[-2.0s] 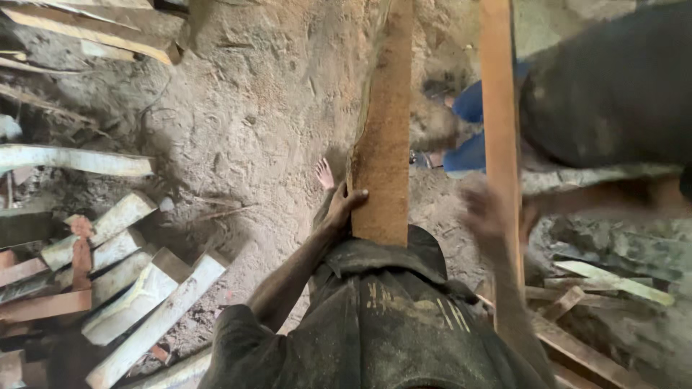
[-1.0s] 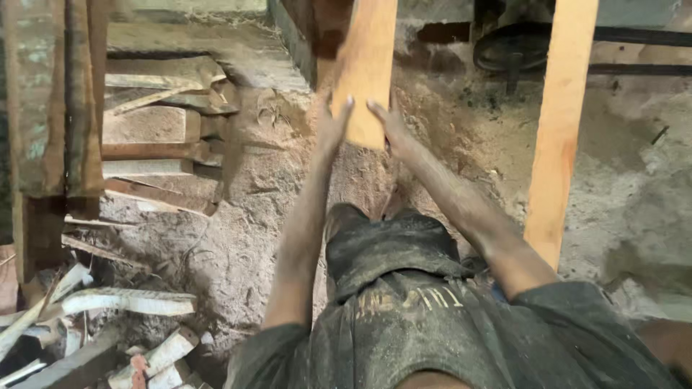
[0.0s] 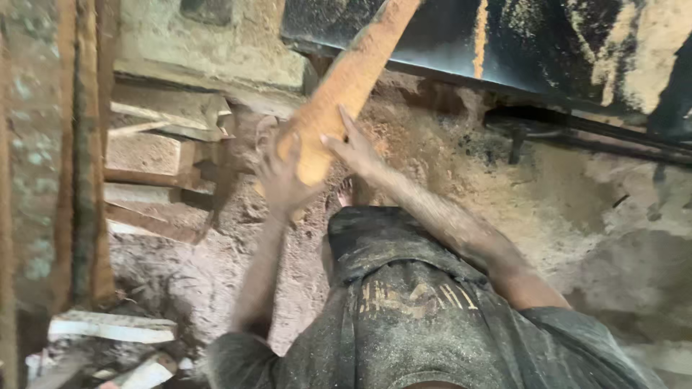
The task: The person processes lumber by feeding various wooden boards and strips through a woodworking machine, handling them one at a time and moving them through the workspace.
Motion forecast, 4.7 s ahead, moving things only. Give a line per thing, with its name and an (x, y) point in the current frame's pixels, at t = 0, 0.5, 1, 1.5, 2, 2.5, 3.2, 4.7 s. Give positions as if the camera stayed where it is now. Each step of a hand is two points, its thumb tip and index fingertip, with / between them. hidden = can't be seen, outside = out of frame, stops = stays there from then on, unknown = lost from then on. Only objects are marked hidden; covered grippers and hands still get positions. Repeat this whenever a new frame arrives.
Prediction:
wide tapered wooden board: (344, 92) (334, 20) outside outside outside hidden hidden hidden
narrow strip with mottled bark: hidden outside outside (507, 26) (469, 84) (457, 139) (504, 194) (658, 30)
left hand: (328, 180)/(296, 134) (363, 57)/(317, 11) outside (485, 58)/(482, 24) (472, 103)/(469, 64) (455, 162)/(447, 128) (463, 208)/(467, 192) (518, 36)/(510, 25)
right hand: (323, 142)/(344, 102) (379, 85)/(393, 51) (477, 37)/(484, 27) (449, 87)/(453, 71) (436, 124)/(435, 114) (416, 181)/(420, 177) (472, 270)/(507, 263) (549, 95)/(551, 87)

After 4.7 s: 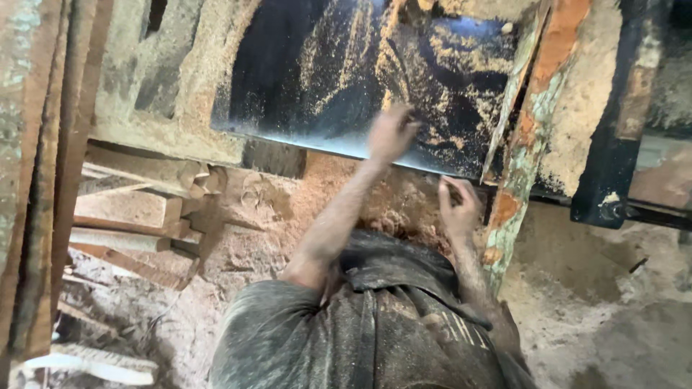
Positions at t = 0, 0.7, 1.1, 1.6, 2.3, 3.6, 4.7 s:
wide tapered wooden board: hidden (408, 20) (405, 16) (394, 60) (372, 83) (344, 216) (336, 203)
pale sawn plank: hidden hidden hidden hidden hidden (414, 242) (506, 197)
left hand: (418, 126)/(413, 115) (424, 11)/outside (422, 37)/outside (413, 84)/(372, 28) (397, 129)/(360, 75) (313, 268)/(323, 256) (313, 271)/(321, 259)
right hand: (444, 184)/(445, 176) (415, 33)/(418, 40) (406, 55)/(428, 45) (395, 96)/(415, 84) (372, 140)/(397, 126) (409, 337)/(421, 308) (550, 251)/(521, 234)

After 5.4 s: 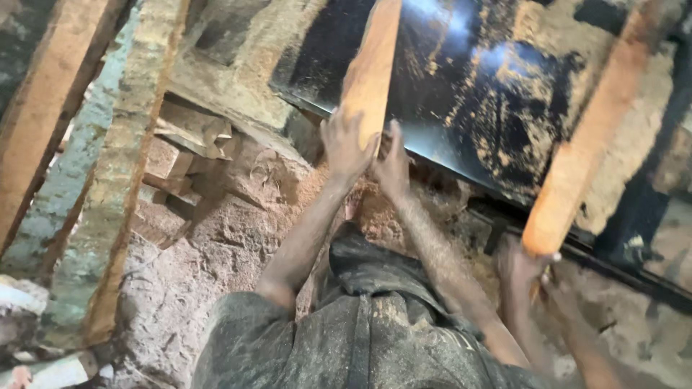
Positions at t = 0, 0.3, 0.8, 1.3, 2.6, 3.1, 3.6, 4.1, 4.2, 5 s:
wide tapered wooden board: (370, 76) (367, 1) outside stops
bark-edged orange wooden batten: hidden hidden hidden outside outside (507, 7) (495, 44) (483, 79) (482, 84) (454, 131)
left hand: (374, 129)/(353, 107) (359, 50)/(349, 26) (404, 83)/(403, 56) (406, 102)/(411, 90) (424, 82)/(425, 68) (459, 53)/(452, 50) (487, 74)/(474, 37) (465, 101)/(453, 62) (461, 107)/(450, 68) (442, 159)/(425, 120)
right hand: (367, 147)/(391, 117) (414, 131)/(426, 108) (458, 143)/(469, 132) (468, 141)/(475, 131) (495, 26)/(505, 35) (476, 48)/(481, 56) (451, 90)/(470, 77) (433, 110)/(462, 93) (431, 124)/(462, 106) (403, 173)/(421, 158)

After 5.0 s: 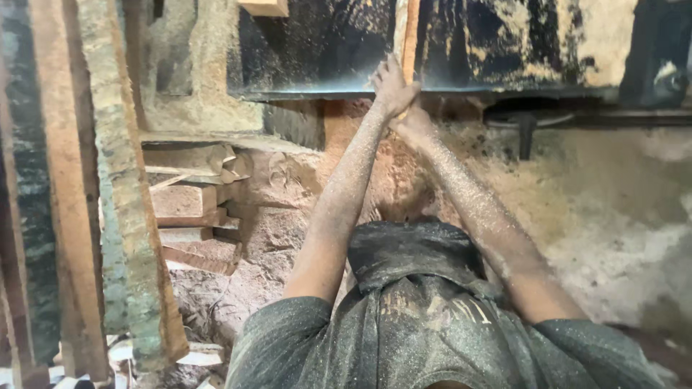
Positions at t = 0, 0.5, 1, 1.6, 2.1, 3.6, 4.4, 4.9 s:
bark-edged orange wooden batten: (405, 49) (399, 115) (404, 160) (398, 228) (384, 291) outside outside outside
left hand: (420, 85)/(388, 54) (417, 130)/(383, 90) (411, 180)/(379, 138) (403, 229)/(378, 188) (404, 276)/(373, 234) outside/(361, 363) outside outside
right hand: (381, 116)/(395, 93) (381, 158)/(392, 134) (376, 207)/(384, 182) (372, 257)/(392, 230) (368, 298)/(389, 269) outside outside outside

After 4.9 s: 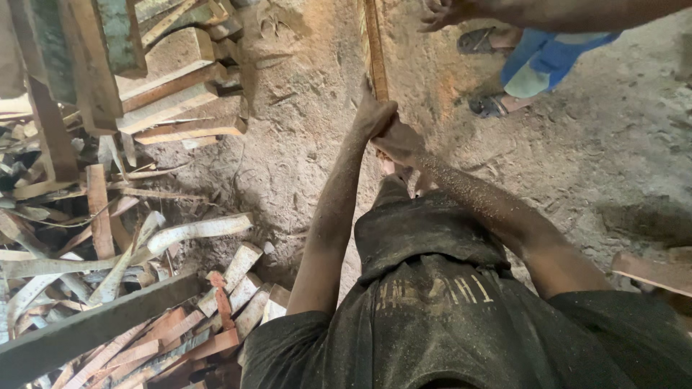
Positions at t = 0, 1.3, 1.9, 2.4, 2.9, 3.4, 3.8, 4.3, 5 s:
bark-edged orange wooden batten: (374, 65) (384, 210) (536, 216) (576, 30) (576, 30) (576, 30) hidden hidden hidden
thin bark offcut strip: hidden hidden (359, 244) (328, 108) outside outside stops
left hand: (393, 106)/(361, 74) (414, 267)/(374, 232) (386, 327)/(373, 305) (358, 179)/(350, 173) outside outside outside outside outside
right hand: (361, 135)/(374, 128) (383, 298)/(392, 289) (599, 332)/(623, 311) (560, 198)/(576, 176) (454, 72)/(453, 59) outside outside outside outside

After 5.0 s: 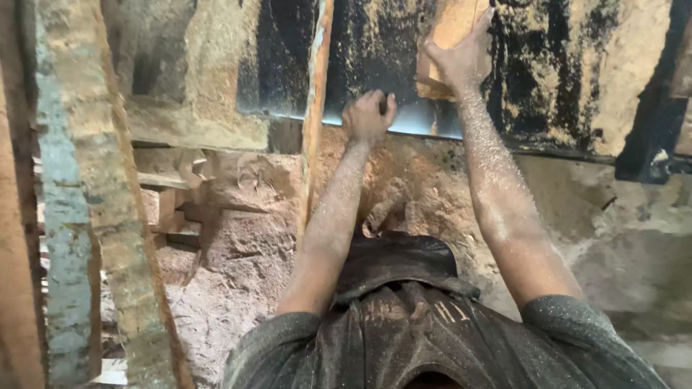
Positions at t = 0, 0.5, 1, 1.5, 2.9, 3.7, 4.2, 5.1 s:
wide tapered wooden board: (454, 45) (424, 124) (368, 176) (317, 21) (305, 52) hidden hidden hidden
pale sawn plank: hidden hidden (466, 166) (500, 129) (549, 210) stops
thin wooden strip: hidden hidden hidden hidden (451, 114) (426, 254) (407, 331) outside
left hand: (390, 95)/(380, 106) (401, 176)/(389, 164) (374, 248)/(375, 233) (364, 120)/(327, 99) (458, 142)/(446, 105) (423, 288)/(415, 249) (413, 350)/(401, 316) outside
right hand: (430, 48)/(495, 13) (416, 173)/(459, 159) (497, 290)/(533, 262) (504, 209)/(523, 205) (438, 152)/(446, 138) (404, 307)/(405, 283) (394, 370)/(394, 352) outside

